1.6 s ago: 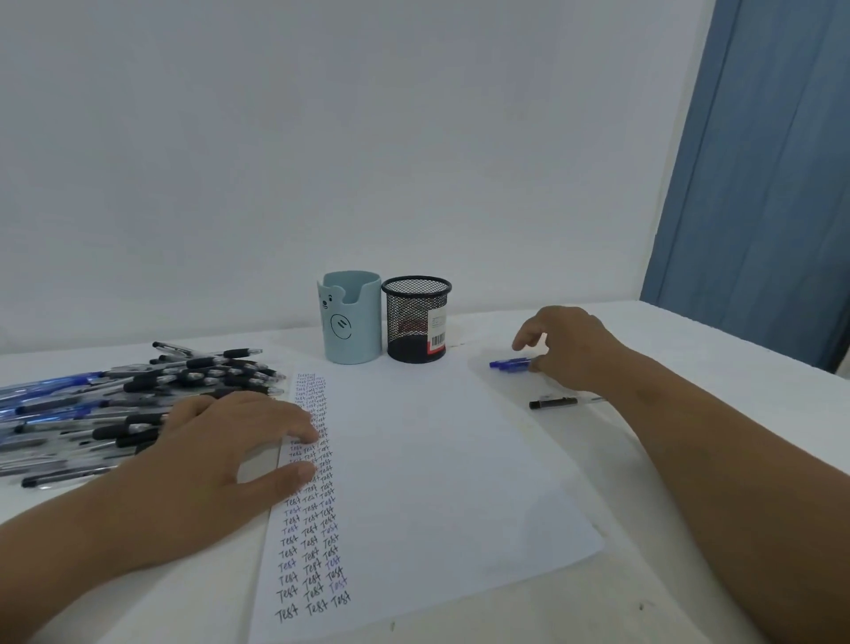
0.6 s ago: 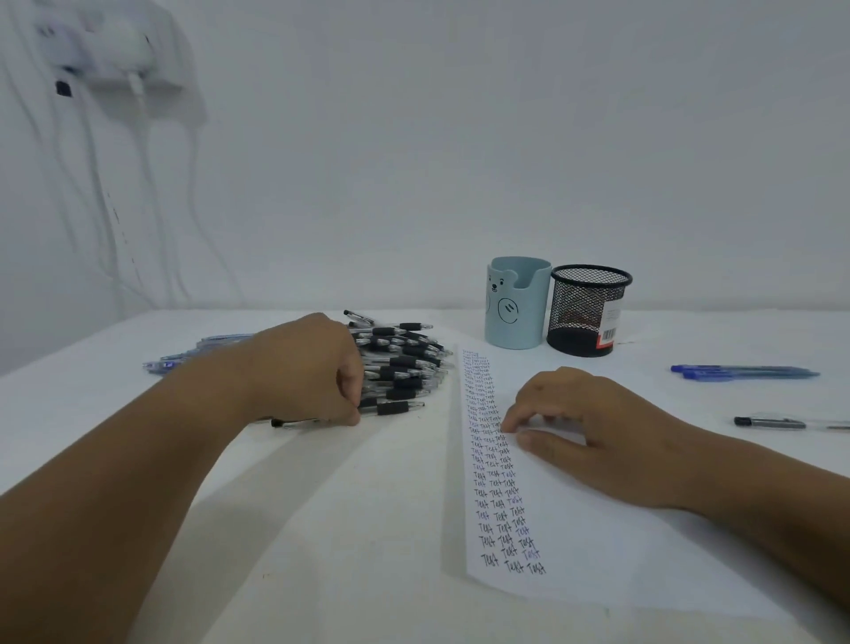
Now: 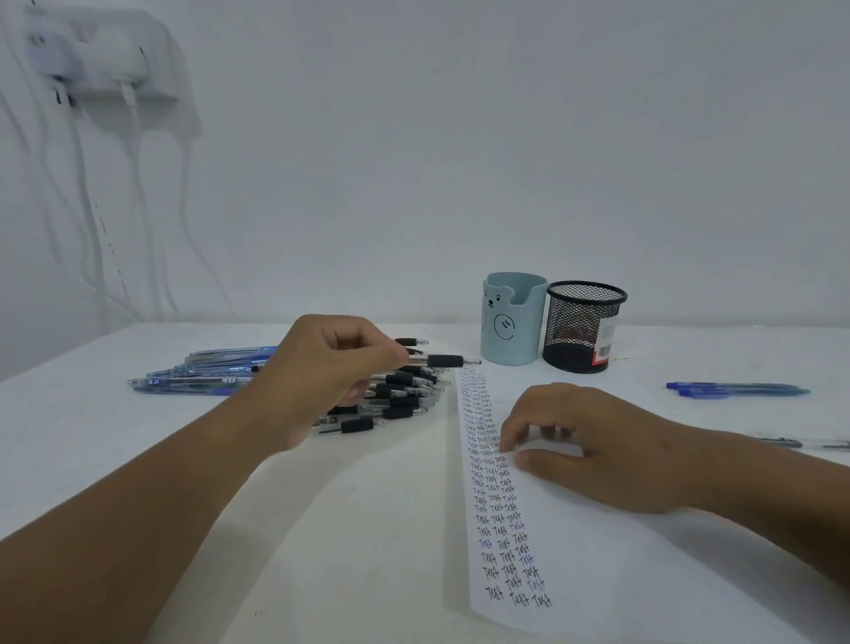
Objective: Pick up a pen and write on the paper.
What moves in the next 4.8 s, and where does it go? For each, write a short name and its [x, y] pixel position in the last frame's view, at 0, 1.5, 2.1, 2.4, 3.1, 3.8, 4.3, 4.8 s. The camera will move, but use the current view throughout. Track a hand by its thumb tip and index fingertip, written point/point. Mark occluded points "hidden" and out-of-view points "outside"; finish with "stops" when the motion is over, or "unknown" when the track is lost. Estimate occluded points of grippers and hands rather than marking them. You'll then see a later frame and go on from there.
clear pen with black grip: [402, 360] [514, 328] [514, 330] [513, 330] [514, 329] [515, 329] [558, 216] [666, 331]
left hand: [404, 356]/[395, 370] [467, 441]/[481, 416] [469, 438]/[479, 420] [468, 439]/[480, 420] [467, 440]/[479, 420] [468, 440]/[481, 419] [467, 425]/[469, 430] [470, 427]/[473, 431]
right hand: [515, 456]/[503, 453] [483, 355]/[484, 361] [488, 356]/[489, 363] [486, 358]/[489, 364] [488, 356]/[489, 364] [489, 354]/[493, 360] [554, 205]/[553, 228] [654, 327]/[639, 351]

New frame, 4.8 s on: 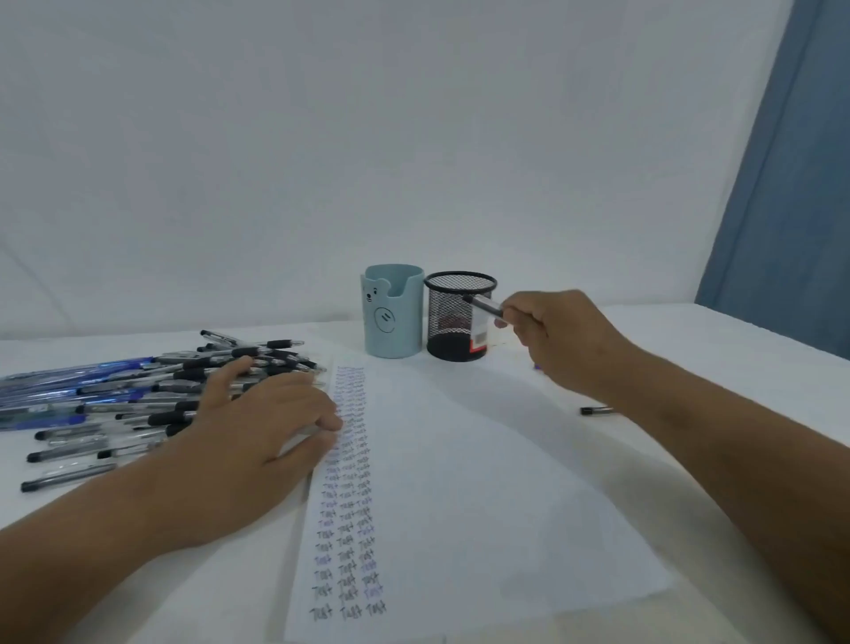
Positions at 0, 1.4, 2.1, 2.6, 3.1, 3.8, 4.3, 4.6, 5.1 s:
blue retractable pen: hidden hidden hidden hidden [63, 394] [12, 376] [92, 307] [171, 364] [267, 365]
left hand: [322, 432]/[338, 434] [10, 391]/[53, 375] [60, 357]/[80, 357] [26, 395]/[67, 383] [56, 399]/[69, 394] [47, 385]/[37, 368] [69, 268]/[97, 255] [114, 296]/[104, 338] [215, 308]/[246, 331]
right hand: [515, 313]/[503, 336] [292, 416]/[293, 430] [291, 433]/[288, 434] [290, 434]/[287, 435] [291, 435]/[286, 437] [290, 436]/[286, 437] [312, 405]/[302, 407] [333, 406]/[328, 409] [327, 417]/[340, 421]

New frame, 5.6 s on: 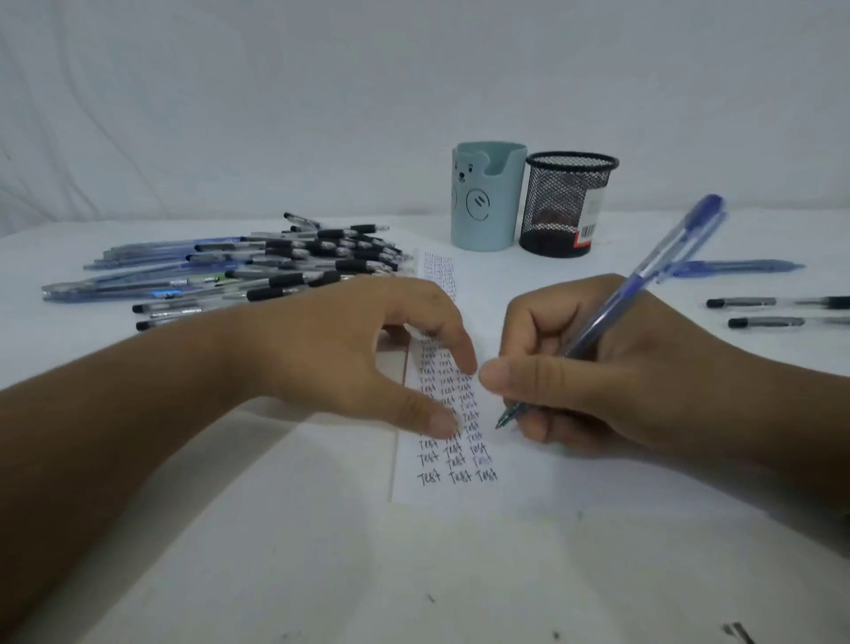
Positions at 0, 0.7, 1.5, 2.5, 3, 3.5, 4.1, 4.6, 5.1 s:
blue retractable pen: [614, 308] [619, 336] [617, 334] [622, 323] [642, 198] [629, 229] [742, 267] stops
clear pen with black grip: [167, 311] [167, 311] [167, 311] [167, 311] [167, 311] [167, 311] [167, 311] [224, 296] [392, 146]
left hand: [466, 436]/[481, 373] [461, 441]/[480, 380] [462, 441]/[480, 379] [460, 436]/[480, 373] [405, 501]/[435, 452] [475, 405]/[498, 358] [345, 306]/[372, 291] [288, 293]/[284, 294] [361, 206]/[353, 208]
right hand: [484, 386]/[531, 407] [463, 437]/[550, 442] [477, 432]/[561, 432] [485, 414]/[569, 418] [616, 181]/[575, 225] [623, 219]/[608, 234] [731, 264]/[683, 254] [464, 330]/[448, 344] [501, 195]/[449, 225]

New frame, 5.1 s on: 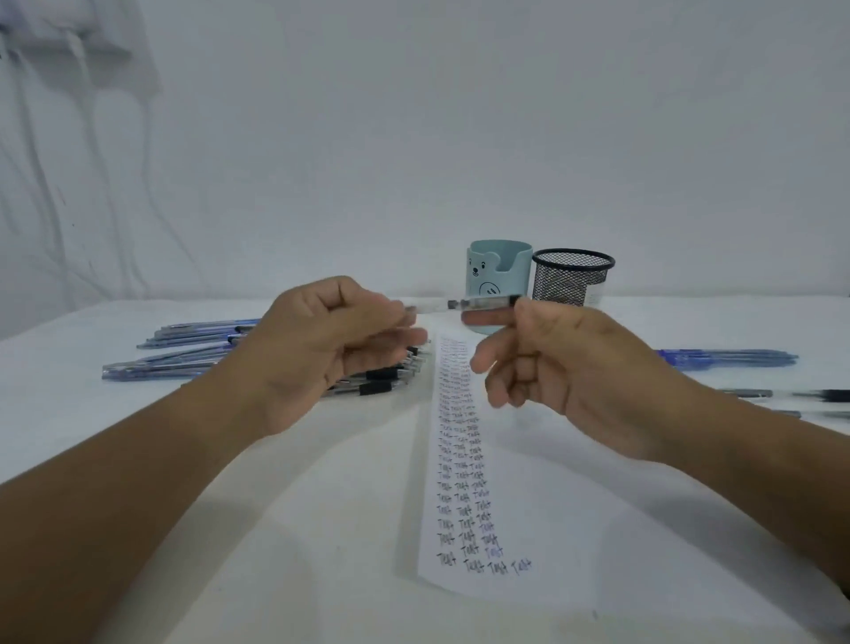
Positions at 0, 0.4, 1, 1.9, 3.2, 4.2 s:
clear pen with black grip: [436, 307] [497, 325] [573, 359] [559, 461] [568, 448] [584, 398]
left hand: [395, 314]/[388, 315] [448, 354]/[434, 359] [456, 450]/[463, 399] [448, 511]/[450, 437] [445, 501]/[436, 432] [447, 498]/[454, 444]
right hand: [513, 306]/[468, 328] [554, 262]/[484, 308] [499, 370]/[557, 342] [481, 507]/[539, 502] [486, 508]/[543, 497] [464, 386]/[526, 413]

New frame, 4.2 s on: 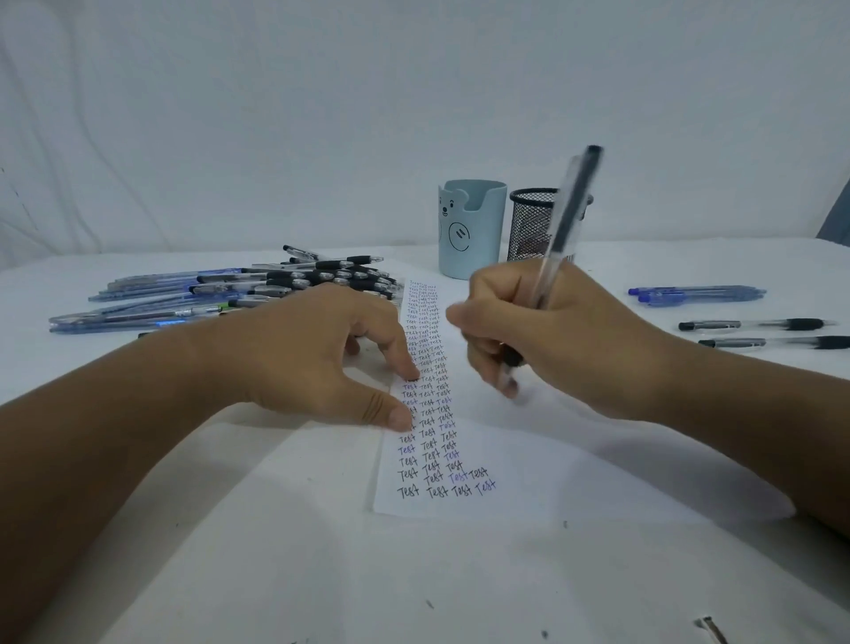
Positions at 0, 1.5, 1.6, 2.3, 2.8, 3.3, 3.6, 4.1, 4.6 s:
clear pen with black grip: [550, 270] [742, 284] [773, 289] [763, 310] [756, 325] stops
blue retractable pen: hidden hidden hidden hidden hidden [173, 315] [169, 312] [194, 212] [353, 251]
left hand: [419, 426]/[427, 378] [450, 374]/[429, 368] [451, 376]/[432, 363] [387, 307]/[384, 315] [146, 311]/[200, 308] [166, 320]/[168, 309] [171, 327]/[180, 319] [105, 143]/[159, 178] [279, 201]/[300, 233]
right hand: [434, 314]/[498, 338] [717, 295]/[697, 292] [736, 301]/[717, 299] [503, 321]/[495, 326] [420, 362]/[409, 364] [426, 366]/[407, 363] [426, 366]/[407, 363] [426, 365]/[405, 359] [440, 318]/[435, 302]

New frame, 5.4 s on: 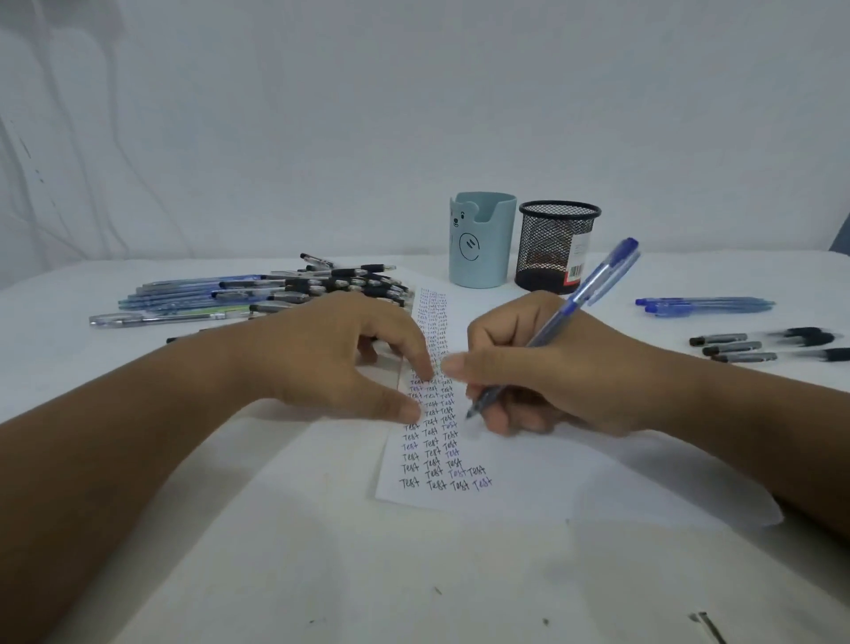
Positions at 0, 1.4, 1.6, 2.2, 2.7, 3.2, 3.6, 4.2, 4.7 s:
blue retractable pen: [555, 325] [543, 347] [544, 346] [550, 342] [549, 338] [525, 285] [512, 284] [661, 309] [702, 315]
left hand: [429, 419]/[441, 381] [435, 425]/[450, 382] [435, 425]/[449, 384] [435, 425]/[451, 383] [434, 425]/[446, 383] [430, 424]/[447, 377] [430, 421]/[447, 377] [444, 382]/[443, 375] [442, 384]/[447, 373]
right hand: [445, 373]/[493, 400] [449, 421]/[509, 427] [452, 423]/[509, 427] [463, 419]/[516, 418] [467, 417]/[523, 414] [499, 265]/[483, 278] [503, 283]/[496, 307] [652, 316]/[638, 313] [716, 317]/[693, 313]

